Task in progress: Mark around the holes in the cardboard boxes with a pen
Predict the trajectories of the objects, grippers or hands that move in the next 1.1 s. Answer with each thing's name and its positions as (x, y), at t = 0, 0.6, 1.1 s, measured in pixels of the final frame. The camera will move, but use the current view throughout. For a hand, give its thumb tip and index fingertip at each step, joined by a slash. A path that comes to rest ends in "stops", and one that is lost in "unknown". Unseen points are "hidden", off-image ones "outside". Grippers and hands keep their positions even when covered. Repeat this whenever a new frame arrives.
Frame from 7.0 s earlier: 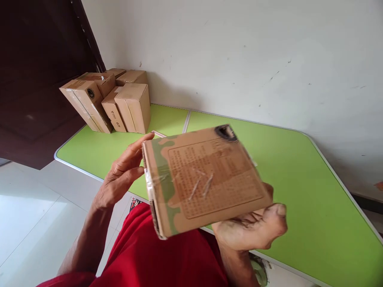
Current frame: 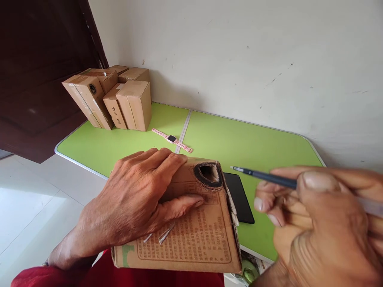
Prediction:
cardboard box with green print: (183, 219) (167, 208) (166, 211)
black pen: (275, 179) (215, 162) (210, 167)
left hand: (206, 197)/(183, 170) (181, 181)/(168, 163) (175, 175)/(164, 165)
right hand: (293, 164)/(280, 172) (196, 170)/(200, 175) (230, 184)/(257, 190)

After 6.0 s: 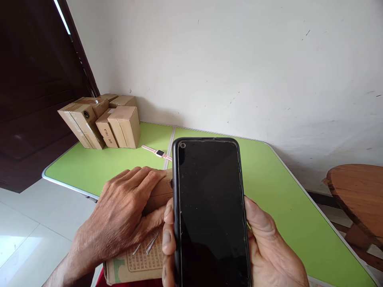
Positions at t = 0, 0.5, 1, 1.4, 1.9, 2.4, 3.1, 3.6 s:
cardboard box with green print: (144, 235) (144, 235) (144, 236) (145, 235) (146, 233) (159, 224) (164, 222) (163, 223)
black smartphone: (211, 215) (212, 217) (213, 215) (213, 216) (216, 217) (253, 203) (207, 198) (206, 197)
left hand: (169, 192)/(149, 206) (174, 197)/(145, 210) (163, 193)/(146, 210) (167, 193)/(146, 208) (171, 199)/(159, 192) (169, 196)/(160, 179) (178, 197)/(165, 181) (178, 198)/(164, 181)
right hand: (238, 194)/(181, 196) (242, 201)/(185, 203) (242, 197)/(182, 201) (247, 188)/(177, 199) (263, 195)/(184, 196) (293, 189)/(235, 176) (206, 191)/(207, 199) (209, 198)/(211, 200)

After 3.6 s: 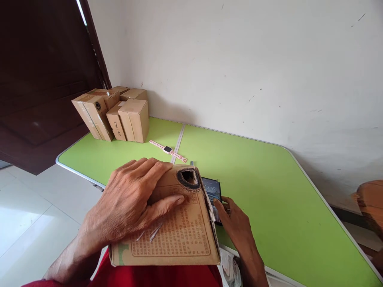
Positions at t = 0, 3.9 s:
black smartphone: (212, 198) (208, 177)
left hand: (186, 194)/(172, 176) (143, 127)/(133, 122)
right hand: (216, 199)/(217, 201) (189, 117)/(192, 116)

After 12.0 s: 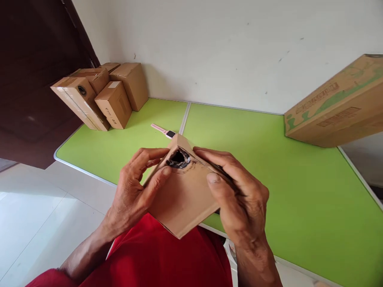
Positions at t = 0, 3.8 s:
small plain cardboard box: (184, 190) (183, 182)
left hand: (172, 166)/(174, 156) (173, 172)/(169, 140)
right hand: (206, 173)/(194, 154) (208, 160)/(210, 162)

